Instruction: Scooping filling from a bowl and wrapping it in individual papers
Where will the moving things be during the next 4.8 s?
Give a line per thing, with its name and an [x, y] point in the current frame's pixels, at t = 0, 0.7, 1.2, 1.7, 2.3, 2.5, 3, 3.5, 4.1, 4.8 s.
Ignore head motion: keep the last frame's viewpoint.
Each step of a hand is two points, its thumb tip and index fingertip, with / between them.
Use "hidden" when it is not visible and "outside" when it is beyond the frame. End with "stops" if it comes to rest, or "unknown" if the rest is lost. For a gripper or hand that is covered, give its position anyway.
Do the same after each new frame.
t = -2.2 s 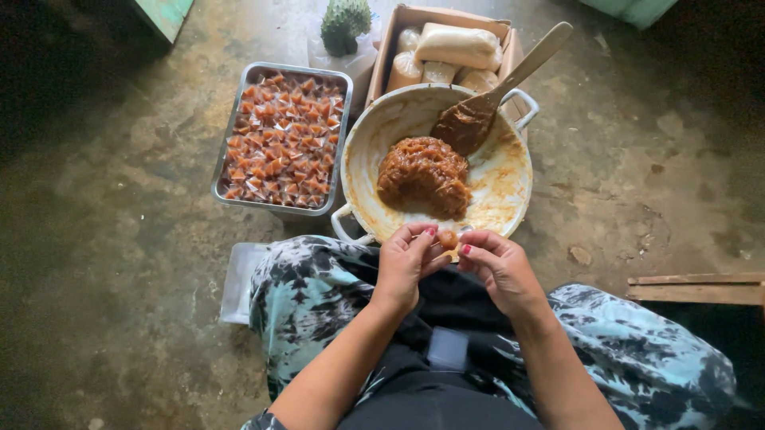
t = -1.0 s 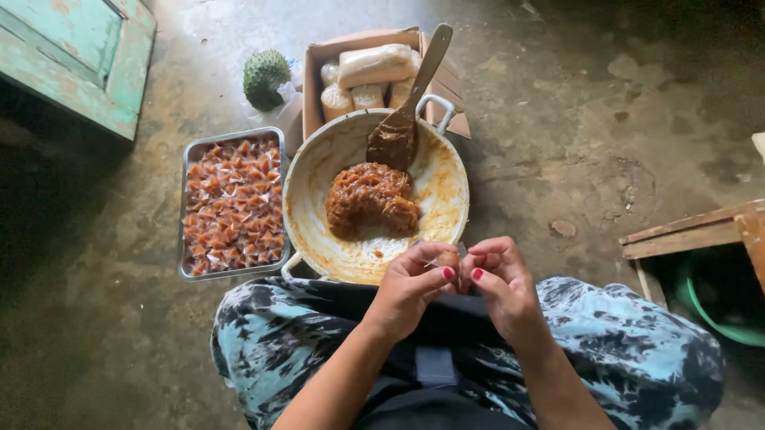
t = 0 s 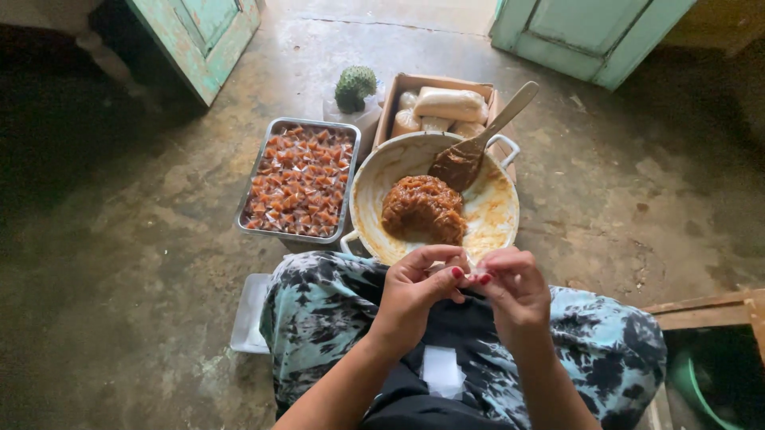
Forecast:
brown sweet in clear wrapper: [464, 268] [466, 259] [461, 250] [456, 250] [455, 231] [452, 231] [452, 230] [453, 235] [458, 236] [459, 244]
left hand: [460, 273]/[461, 254] [453, 263]/[460, 250] [457, 254]/[460, 242] [447, 239]/[458, 231] [444, 229]/[448, 227] [442, 225]/[447, 220] [441, 225]/[449, 217] [446, 232]/[452, 225] [453, 245]/[456, 235] [449, 241]/[445, 215]
right hand: [482, 281]/[492, 269] [480, 252]/[445, 231] [467, 239]/[453, 211] [469, 241]/[464, 240] [472, 228]/[466, 219] [462, 243]/[461, 217] [460, 239]/[459, 218] [463, 237]/[461, 224] [467, 248]/[468, 240] [475, 240]/[464, 238]

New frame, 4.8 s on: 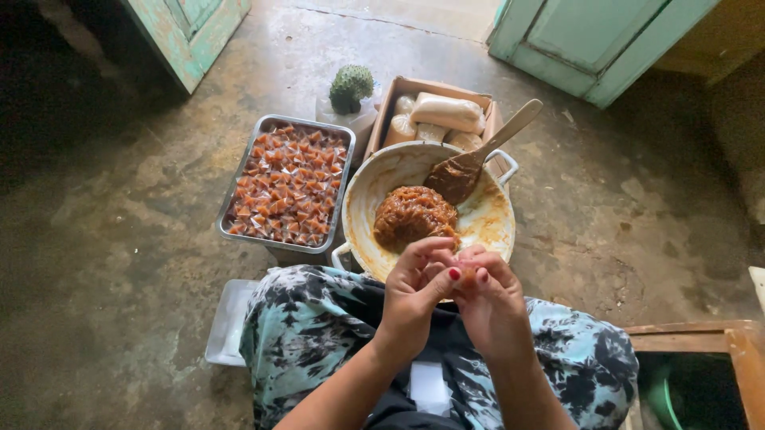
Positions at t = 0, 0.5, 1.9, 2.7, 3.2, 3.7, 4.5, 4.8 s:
brown sweet in clear wrapper: [466, 276] [466, 278] [462, 277] [455, 260] [452, 270] [458, 274] [474, 279] [476, 280]
left hand: [455, 272]/[452, 244] [462, 284]/[458, 280] [460, 288]/[458, 282] [443, 262]/[449, 250] [443, 266]/[446, 247] [450, 270]/[454, 248] [471, 293]/[473, 282] [476, 297]/[476, 288]
right hand: [483, 273]/[471, 270] [479, 287]/[478, 285] [471, 289]/[470, 286] [468, 267]/[462, 247] [465, 254]/[459, 257] [486, 257]/[475, 267] [489, 295]/[488, 294] [490, 299]/[491, 292]

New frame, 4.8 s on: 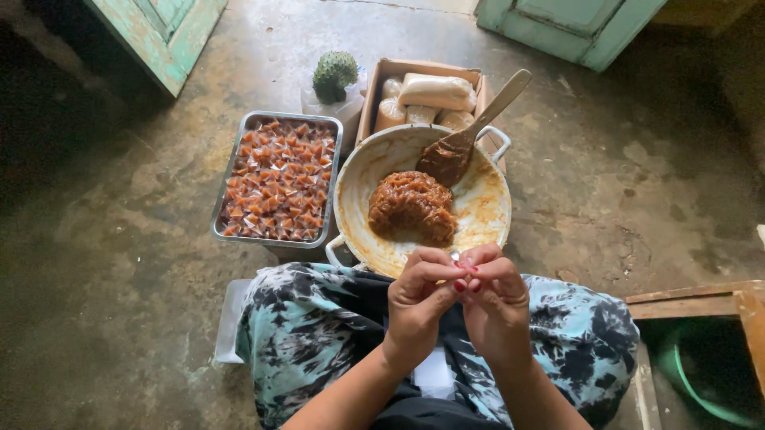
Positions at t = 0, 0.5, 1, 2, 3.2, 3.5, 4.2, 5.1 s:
brown sweet in clear wrapper: [460, 268] [461, 273] [460, 273] [456, 273] [317, 208] [236, 197] hidden hidden
small metal spoon: hidden hidden hidden hidden [435, 262] [435, 262] [460, 257] [411, 233]
left hand: [461, 285]/[462, 275] [462, 286]/[457, 280] [461, 285]/[458, 276] [457, 286]/[454, 280] [307, 216]/[308, 207] [226, 197]/[228, 196] [340, 265]/[354, 258] [388, 355]/[393, 349]
right hand: [476, 286]/[476, 279] [473, 285]/[472, 281] [470, 285]/[471, 278] [465, 285]/[463, 285] [478, 271]/[476, 246] [469, 267]/[467, 247] [476, 271]/[478, 265] [422, 252]/[418, 235]

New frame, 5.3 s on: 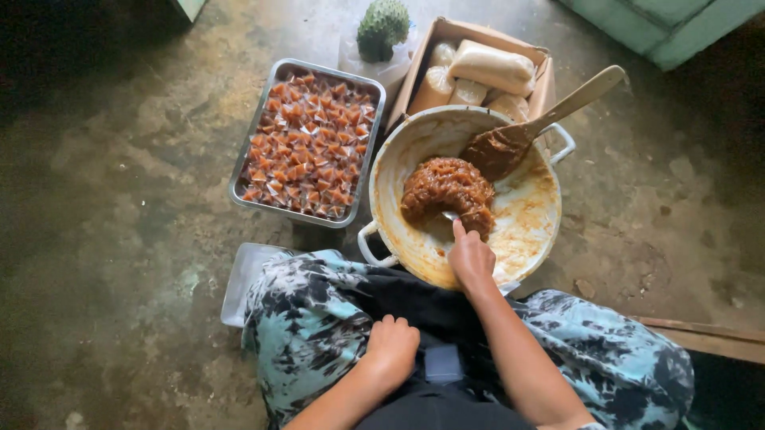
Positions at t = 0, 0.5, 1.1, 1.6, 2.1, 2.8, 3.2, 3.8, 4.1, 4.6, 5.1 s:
small metal spoon: [452, 217] [451, 217] [446, 227] [453, 227] [450, 228] [452, 226] [446, 229] [451, 233] [443, 236] [446, 236] [440, 237]
left hand: [406, 348]/[408, 344] [411, 352]/[415, 342] [409, 348]/[415, 344] [413, 352]/[418, 341] stops
right hand: [464, 246]/[458, 221] [466, 243]/[457, 219] [457, 246]/[448, 230] [466, 249]/[457, 233] [467, 249]/[455, 233] [469, 247]/[459, 232] [468, 249]/[455, 233] [462, 252]/[452, 238] [460, 250]/[447, 240] [464, 258]/[451, 241] [458, 254]/[459, 256]

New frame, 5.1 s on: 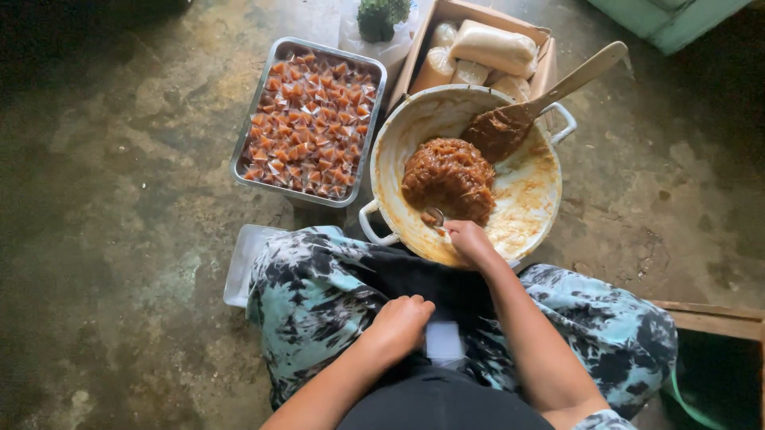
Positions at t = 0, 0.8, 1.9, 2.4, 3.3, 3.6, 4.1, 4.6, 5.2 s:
small metal spoon: [439, 219] [440, 232] [446, 237] [456, 214] [461, 237] [465, 239] [471, 244] [483, 230] [480, 241]
clear plastic wrapper: hidden hidden hidden [432, 286] [445, 230] [444, 233] [437, 231] [444, 238] [444, 240]
left hand: [415, 327]/[420, 321] [413, 330]/[420, 324] [414, 329]/[419, 324] [423, 284]/[438, 281] [450, 248]/[438, 209] [440, 249]/[434, 208] [431, 243]/[425, 203] [437, 249]/[429, 202] [430, 243]/[429, 218]
right hand: [456, 236]/[458, 237] [460, 253]/[444, 234] [477, 247]/[458, 240] [487, 235]/[470, 220] [478, 269]/[475, 242] [481, 274]/[476, 254] [486, 272]/[480, 257] [498, 258]/[495, 236] [497, 254]/[494, 252]

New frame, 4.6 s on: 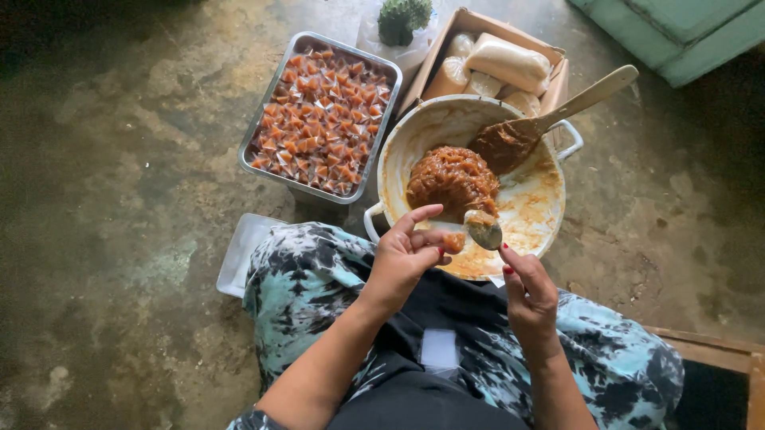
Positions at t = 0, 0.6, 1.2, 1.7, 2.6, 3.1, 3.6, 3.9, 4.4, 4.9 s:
clear plastic wrapper: [452, 242] [449, 245] [455, 253] [462, 254] [478, 264] [494, 285] [492, 275] [506, 292] [518, 306] [518, 308]
left hand: [443, 252]/[440, 205] [435, 246]/[436, 222] [439, 242]/[444, 240] [444, 259]/[453, 235] [469, 269]/[477, 249] [488, 290]/[493, 262] [494, 287]/[495, 260] [501, 302]/[504, 279] [506, 308]/[511, 290] [517, 320]/[521, 296]
right hand: [503, 267]/[502, 244] [497, 265]/[494, 262] [469, 260]/[467, 240] [483, 258]/[470, 238] [498, 267]/[500, 263] [512, 263]/[510, 248] [501, 281]/[499, 259] [498, 285]/[488, 253] [530, 302]/[488, 253] [536, 305]/[517, 243]

